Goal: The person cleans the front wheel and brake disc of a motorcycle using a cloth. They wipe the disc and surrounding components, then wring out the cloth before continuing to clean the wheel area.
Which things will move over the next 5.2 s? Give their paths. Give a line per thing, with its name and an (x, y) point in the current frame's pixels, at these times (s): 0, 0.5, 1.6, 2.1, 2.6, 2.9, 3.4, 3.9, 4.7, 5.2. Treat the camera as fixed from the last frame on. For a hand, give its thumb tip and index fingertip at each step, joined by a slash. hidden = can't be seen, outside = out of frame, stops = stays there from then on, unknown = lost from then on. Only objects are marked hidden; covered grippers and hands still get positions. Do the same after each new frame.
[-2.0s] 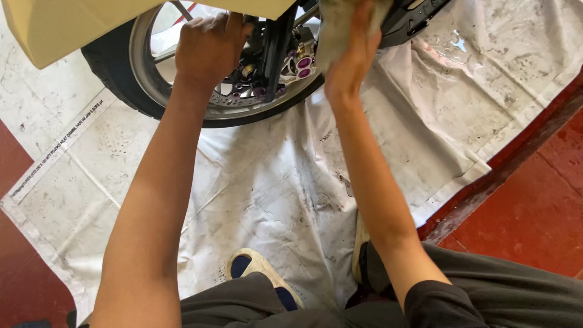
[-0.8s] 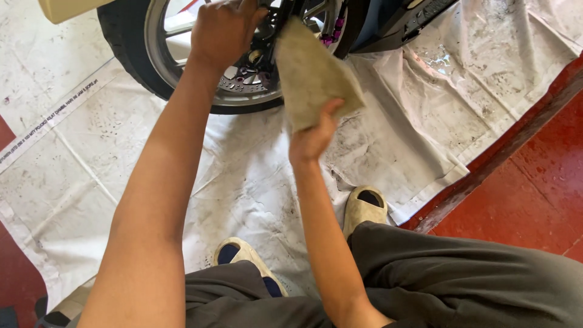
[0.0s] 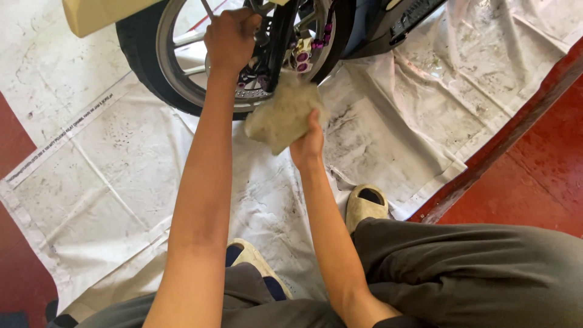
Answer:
beige cleaning cloth: (284, 114) (326, 19) (323, 46) (337, 19) (316, 30) (312, 15) (329, 50) (325, 69) (333, 65) (320, 101)
left hand: (257, 18)/(255, 21) (257, 18)/(257, 20) (258, 22)/(255, 24) (258, 20)/(258, 18) (259, 20)/(256, 23) (257, 18)/(256, 20) (261, 22)/(256, 23) (263, 21)/(260, 21) (265, 24)/(263, 28) (257, 35)/(260, 31)
right hand: (317, 109)/(298, 101) (319, 30)/(310, 17) (330, 50)/(328, 45) (317, 9)/outside (273, 33)/(298, 17) (267, 11)/(283, 0) (311, 38)/(322, 41) (312, 64)/(324, 61) (311, 78)/(311, 67) (299, 110)/(301, 98)

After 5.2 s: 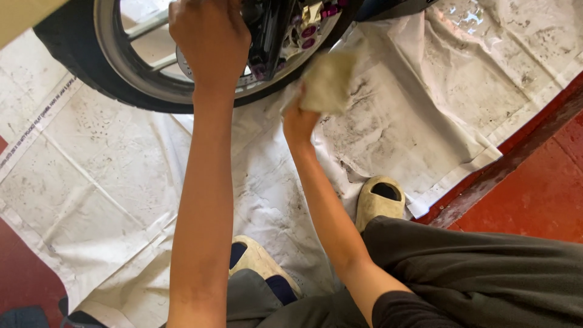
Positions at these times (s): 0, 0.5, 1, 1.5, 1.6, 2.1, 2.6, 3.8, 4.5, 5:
beige cleaning cloth: (326, 82) (305, 84) (293, 82) (308, 61) (308, 70) (340, 52) (355, 49) (198, 60) outside (192, 3)
left hand: (228, 3)/outside (226, 8)/(233, 5) (231, 5)/(235, 1) (238, 7)/outside (237, 7)/outside outside (210, 6)/(215, 3) (211, 86)/(208, 71) (155, 90)/(189, 81) (149, 104)/(189, 79)
right hand: (298, 95)/(301, 78) (282, 89)/(292, 74) (282, 82)/(292, 63) (284, 74)/(284, 60) (284, 79)/(288, 63) (300, 72)/(306, 61) (351, 54)/(359, 39) (206, 71)/(186, 41) (192, 66)/(197, 42) (171, 71)/(185, 67)

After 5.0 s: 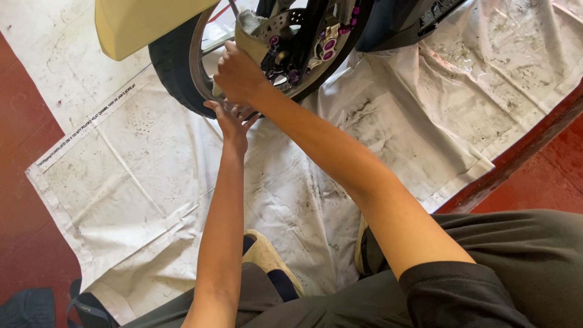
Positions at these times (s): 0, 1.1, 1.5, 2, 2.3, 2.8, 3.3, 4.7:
beige cleaning cloth: (250, 36) (290, 105) (305, 102) (254, 135) (222, 112) (234, 30) (293, 101) (254, 126)
left hand: (204, 103)/(232, 93) (243, 75)/(252, 72) (243, 72)/(252, 71) (243, 73)/(251, 74) (216, 56)/(216, 62) (181, 37)/(201, 38) (237, 46)/(231, 33) (247, 51)/(255, 51)
right hand: (224, 81)/(235, 80) (313, 81)/(296, 76) (322, 89)/(311, 87) (245, 124)/(247, 131) (218, 115)/(217, 118) (242, 13)/(253, 11) (289, 106)/(295, 99) (250, 121)/(248, 126)

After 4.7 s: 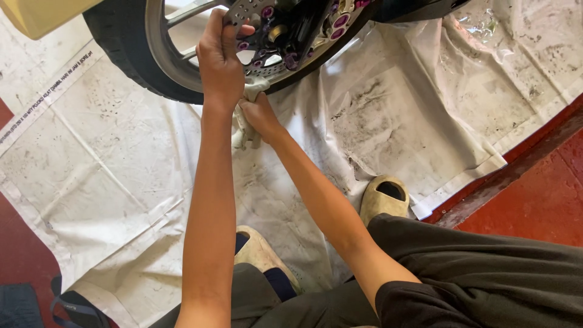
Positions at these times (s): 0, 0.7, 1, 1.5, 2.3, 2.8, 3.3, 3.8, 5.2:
beige cleaning cloth: (248, 108) (260, 7) outside outside (200, 56) (232, 81) (271, 54) outside (318, 39)
left hand: (232, 22)/(243, 21) (223, 43)/(227, 30) (238, 37)/(227, 19) (195, 35)/(226, 35) (166, 92)/(187, 97) (207, 86)/(215, 86) (234, 71)/(227, 45) (255, 37)/(232, 10) (231, 12)/outside
right hand: (242, 101)/(240, 108) (264, 13)/outside outside outside (203, 93)/(197, 85) (224, 100)/(224, 103) (270, 83)/(281, 63) (247, 7)/outside (287, 52)/(284, 47)

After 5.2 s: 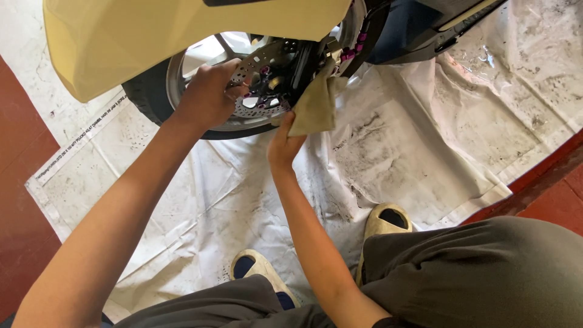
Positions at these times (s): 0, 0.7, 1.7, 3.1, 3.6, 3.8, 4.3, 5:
beige cleaning cloth: (315, 102) (322, 99) (303, 106) (326, 100) (316, 118) (324, 131) (311, 104) (315, 107)
left hand: (240, 90)/(241, 81) (243, 82)/(242, 85) (236, 76)/(238, 78) (224, 82)/(236, 73) (226, 72)/(232, 72) (223, 76)/(233, 66) (225, 72)/(232, 66) (225, 69)/(227, 66)
right hand: (288, 114)/(286, 109) (342, 83)/(326, 75) (338, 75)/(318, 64) (307, 99)/(313, 92) (315, 107)/(314, 106) (325, 107)/(319, 121) (318, 80)/(313, 84) (320, 82)/(318, 88)

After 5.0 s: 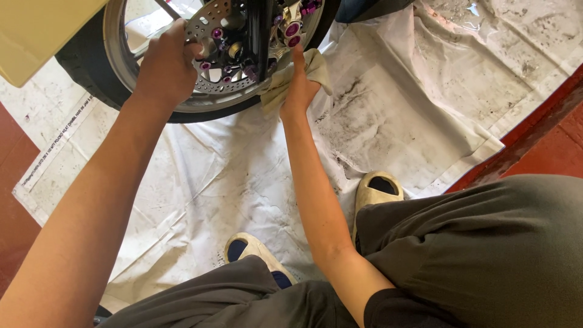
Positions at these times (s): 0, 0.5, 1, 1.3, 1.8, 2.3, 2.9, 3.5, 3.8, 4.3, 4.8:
beige cleaning cloth: (299, 77) (309, 58) (312, 52) (300, 86) (223, 116) (211, 114) (208, 119) (220, 123) (248, 126) (296, 75) (294, 78)
left hand: (193, 46)/(194, 42) (192, 48)/(196, 43) (193, 51)/(194, 40) (203, 44)/(204, 52) (199, 58)/(209, 55) (204, 53)/(211, 57) (210, 56)/(215, 57) (211, 56)/(211, 62) (204, 57)/(201, 50) (193, 64)/(194, 45) (194, 63)/(195, 48)
right hand: (299, 48)/(300, 57) (295, 37)/(298, 47) (287, 53)/(285, 55) (287, 84)/(289, 77) (258, 99)/(243, 104) (248, 84)/(231, 77) (235, 90)/(215, 85) (236, 93)/(214, 92) (267, 104)/(250, 105) (282, 74)/(277, 76) (283, 76)/(274, 80)

